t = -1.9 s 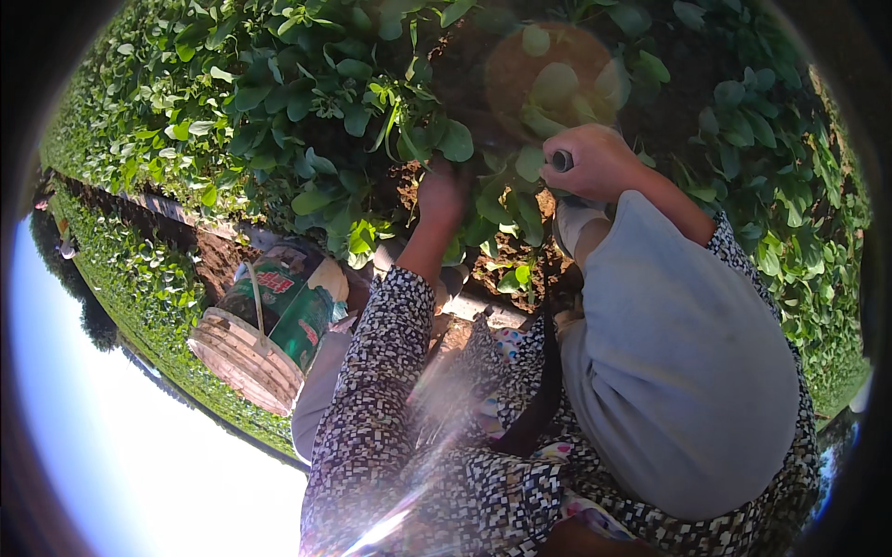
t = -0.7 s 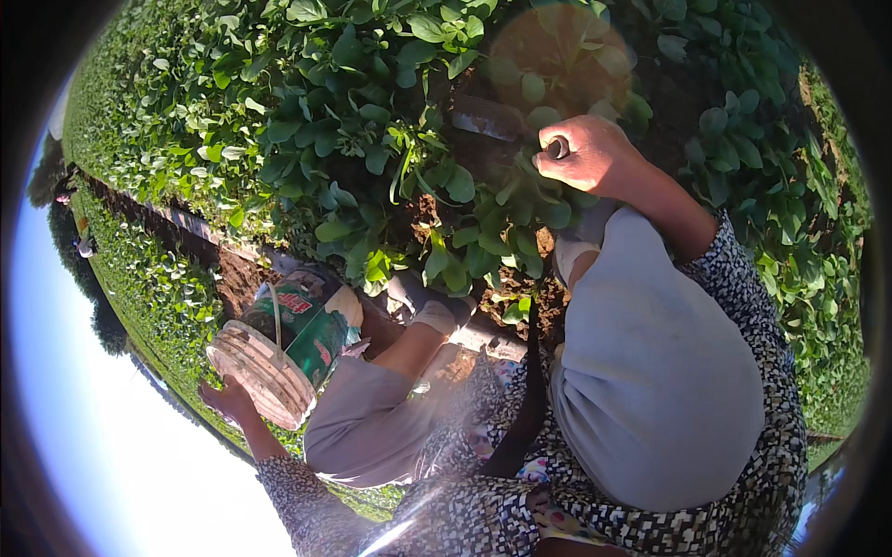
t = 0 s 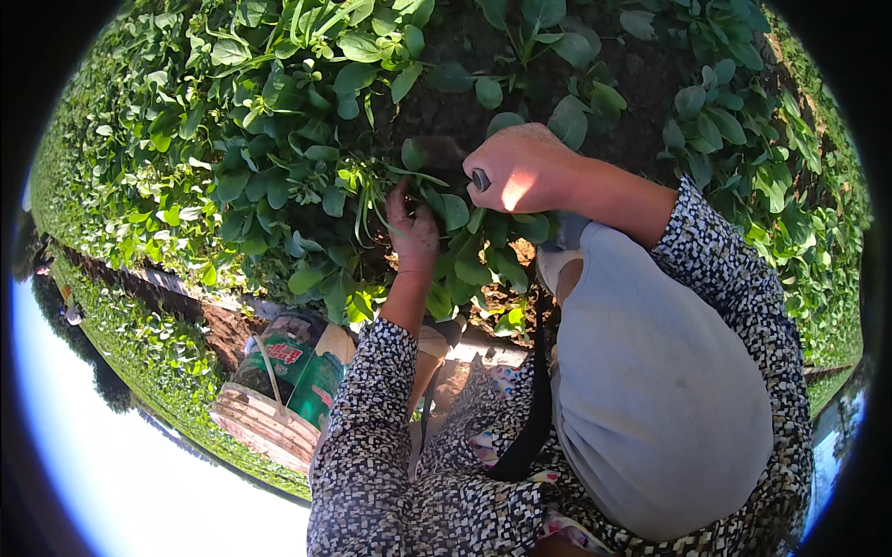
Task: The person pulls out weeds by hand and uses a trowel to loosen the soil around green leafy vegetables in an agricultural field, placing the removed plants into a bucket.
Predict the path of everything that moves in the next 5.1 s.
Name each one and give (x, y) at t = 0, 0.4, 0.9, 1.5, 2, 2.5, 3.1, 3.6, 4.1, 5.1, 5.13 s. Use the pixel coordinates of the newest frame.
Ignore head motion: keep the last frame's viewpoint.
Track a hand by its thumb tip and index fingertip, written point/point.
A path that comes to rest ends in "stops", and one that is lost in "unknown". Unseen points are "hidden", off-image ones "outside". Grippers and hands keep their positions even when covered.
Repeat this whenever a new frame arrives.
metal hand trowel: (449, 157) (439, 155) (458, 175) (431, 163) (442, 146) (446, 147) (439, 132) (442, 147) (440, 160) (458, 141) (452, 144)
bunch of weeds with long grassy blades: (371, 185) (365, 191) (364, 165) (336, 169) (358, 183) (328, 148) (339, 221) (300, 240) (354, 136) (182, 457) (191, 471)
left hand: (419, 205)/(412, 179) (406, 209)/(400, 188) (397, 176)/(390, 173) (374, 158)/(367, 154) (388, 201)/(386, 175) (370, 161)/(361, 150) (352, 214)/(354, 200) (280, 236)/(284, 221) (358, 152)/(357, 152) (187, 434)/(197, 434) (199, 446)/(206, 448)
right hand: (484, 186)/(503, 181) (477, 173)/(495, 167) (473, 192)/(487, 190) (462, 183)/(472, 181) (479, 171)/(496, 170) (471, 171)/(482, 169) (478, 161)/(498, 162) (477, 171)/(495, 171) (468, 181)/(483, 181) (510, 170)/(532, 177) (505, 172)/(527, 177)

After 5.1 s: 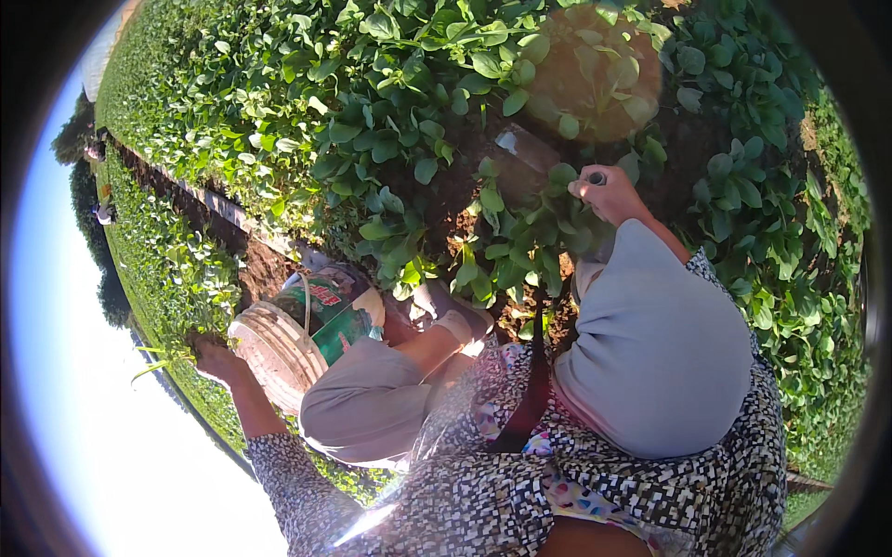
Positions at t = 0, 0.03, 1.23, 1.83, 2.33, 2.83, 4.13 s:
metal hand trowel: (538, 156) (533, 157) (477, 151) (488, 146) (490, 148) (492, 152) (477, 127)
bunch of weeds with long grassy blades: (188, 348) (188, 367) hidden hidden hidden hidden hidden
left hand: (204, 329)/(214, 333) (209, 346)/(214, 353) (436, 163)/(417, 156) (435, 141)/(428, 134) (430, 146)/(422, 149) (425, 171)/(425, 153) (429, 138)/(419, 131)
right hand: (571, 188)/(586, 198) (567, 188)/(582, 197) (497, 176)/(503, 173) (509, 173)/(517, 173) (510, 170)/(516, 173) (511, 175)/(519, 179) (508, 146)/(526, 139)

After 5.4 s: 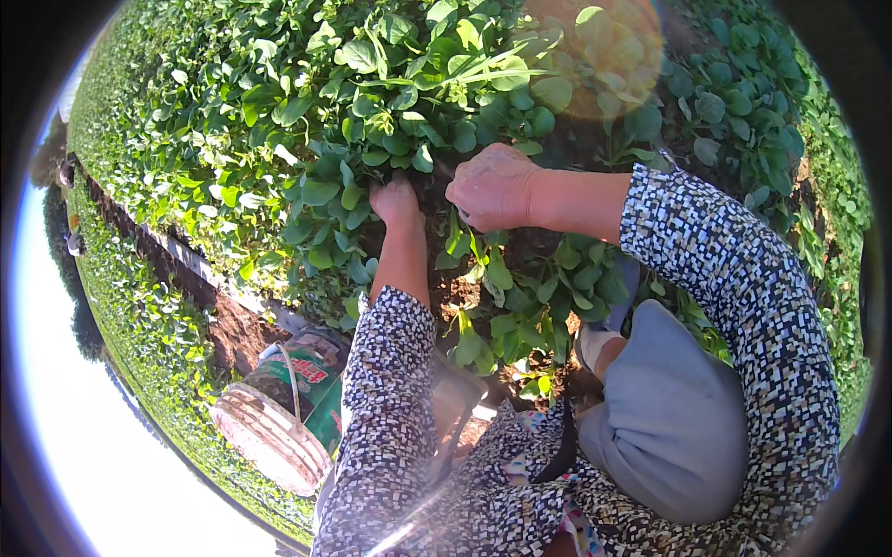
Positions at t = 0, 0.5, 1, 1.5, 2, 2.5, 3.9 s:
metal hand trowel: (440, 184) (469, 179) (433, 198) (475, 196) (446, 220) (460, 212) (401, 250)
small clump of weeds: (394, 170) (405, 186) (380, 220) (381, 256) (354, 236) (390, 210) (355, 230)
left hand: (396, 171)/(379, 163) (414, 193)/(402, 182) (394, 214)/(394, 200) (389, 245)/(390, 233) (380, 228)/(371, 222) (396, 222)/(377, 214) (371, 226)/(358, 220)
right hand: (471, 209)/(479, 202) (492, 207)/(505, 205) (468, 218)/(480, 214) (504, 216)/(522, 214) (483, 239)/(500, 231) (474, 235)/(489, 227) (425, 252)/(437, 249)

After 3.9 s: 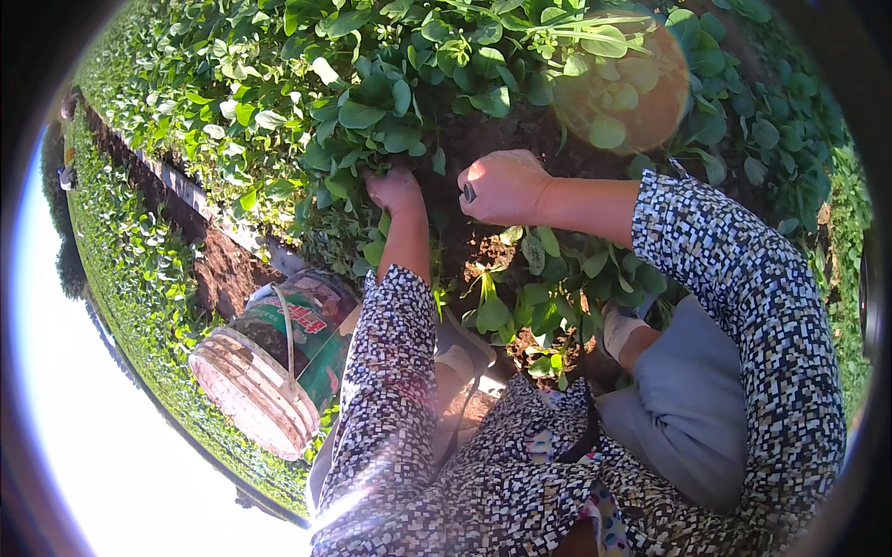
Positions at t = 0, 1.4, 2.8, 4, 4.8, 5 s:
metal hand trowel: (449, 189) (774, 225) (730, 171) (697, 161) (681, 143) (698, 152)
small clump of weeds: (379, 167) (261, 338) hidden hidden hidden hidden
left hand: (399, 165)/(385, 156) (235, 354)/(215, 362) (653, 135)/(655, 122) (640, 87)/(627, 75) (643, 70)/(634, 58) (636, 77)/(622, 60)
right hand: (476, 196)/(488, 197) (781, 269)/(775, 280) (728, 209)/(732, 223) (702, 199)/(702, 209) (688, 168)/(689, 174) (695, 177)/(697, 186)

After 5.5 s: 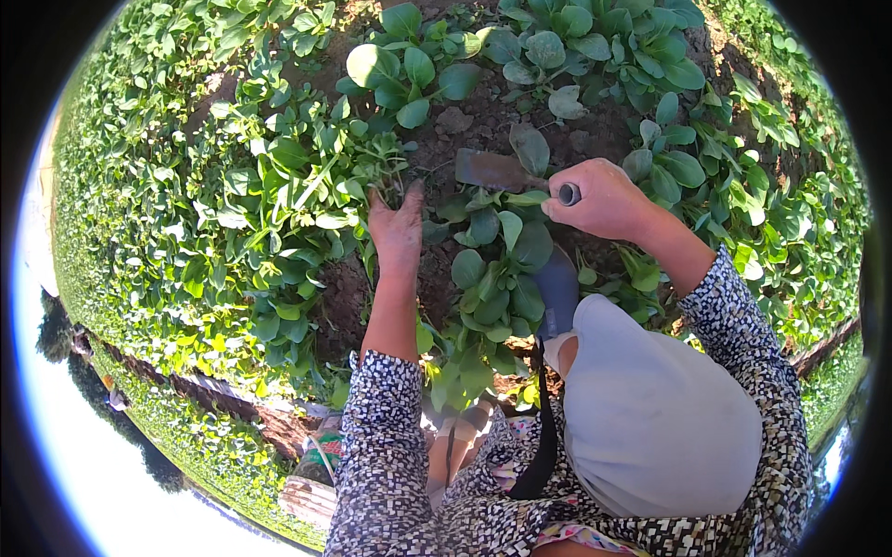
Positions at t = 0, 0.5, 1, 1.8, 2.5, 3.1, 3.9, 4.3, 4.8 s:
metal hand trowel: (510, 175) (477, 186) (474, 178) (437, 174) (430, 187) (408, 203) (412, 183) (400, 165) (400, 156)
bunch of small-leaved weeds: (382, 167) (418, 150) (367, 190) (375, 132) (365, 163) (353, 166) (364, 123) (354, 116) (307, 113)
left hand: (410, 181)/(391, 170) (437, 172)/(420, 168) (348, 202)/(348, 198) (402, 141)/(384, 144) (364, 184)/(344, 188) (357, 190)/(341, 181) (387, 140)/(358, 132) (354, 146)/(337, 136) (337, 124)/(316, 129)
right hand: (553, 208)/(573, 205) (508, 216)/(524, 216) (510, 206)/(533, 208) (460, 199)/(473, 198) (450, 218)/(461, 214) (424, 228)/(441, 230) (428, 198)/(443, 199) (418, 179)/(428, 179) (422, 170)/(434, 168)

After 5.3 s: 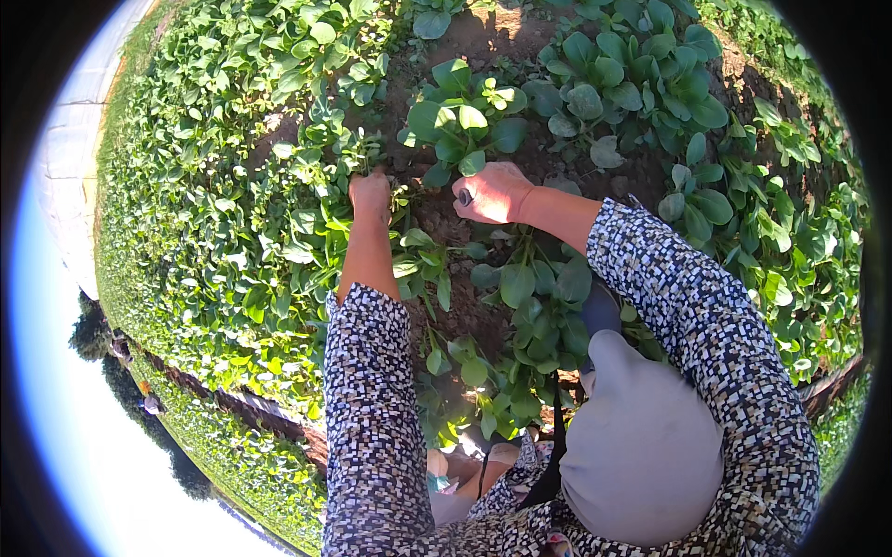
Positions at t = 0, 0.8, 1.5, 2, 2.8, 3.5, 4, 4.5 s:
metal hand trowel: (440, 189) (465, 209) (560, 169) (541, 155) (536, 172) (573, 150) (566, 139) (598, 137)
bunch of small-leaved weeds: (360, 153) (328, 159) (466, 159) (451, 160) (446, 125) (478, 163) (466, 198) (453, 192)
left hand: (395, 171)/(384, 170) (342, 155)/(345, 152) (488, 170)/(490, 166) (449, 179)/(441, 173) (477, 132)/(466, 131) (500, 175)/(486, 183) (473, 209)/(469, 203) (467, 200)/(463, 197)
right hand: (469, 205)/(475, 205) (485, 212)/(502, 214) (586, 213)/(604, 219) (554, 189)/(571, 193) (563, 198)/(577, 206) (580, 172)/(594, 182) (573, 151)/(586, 169) (607, 168)/(620, 185)

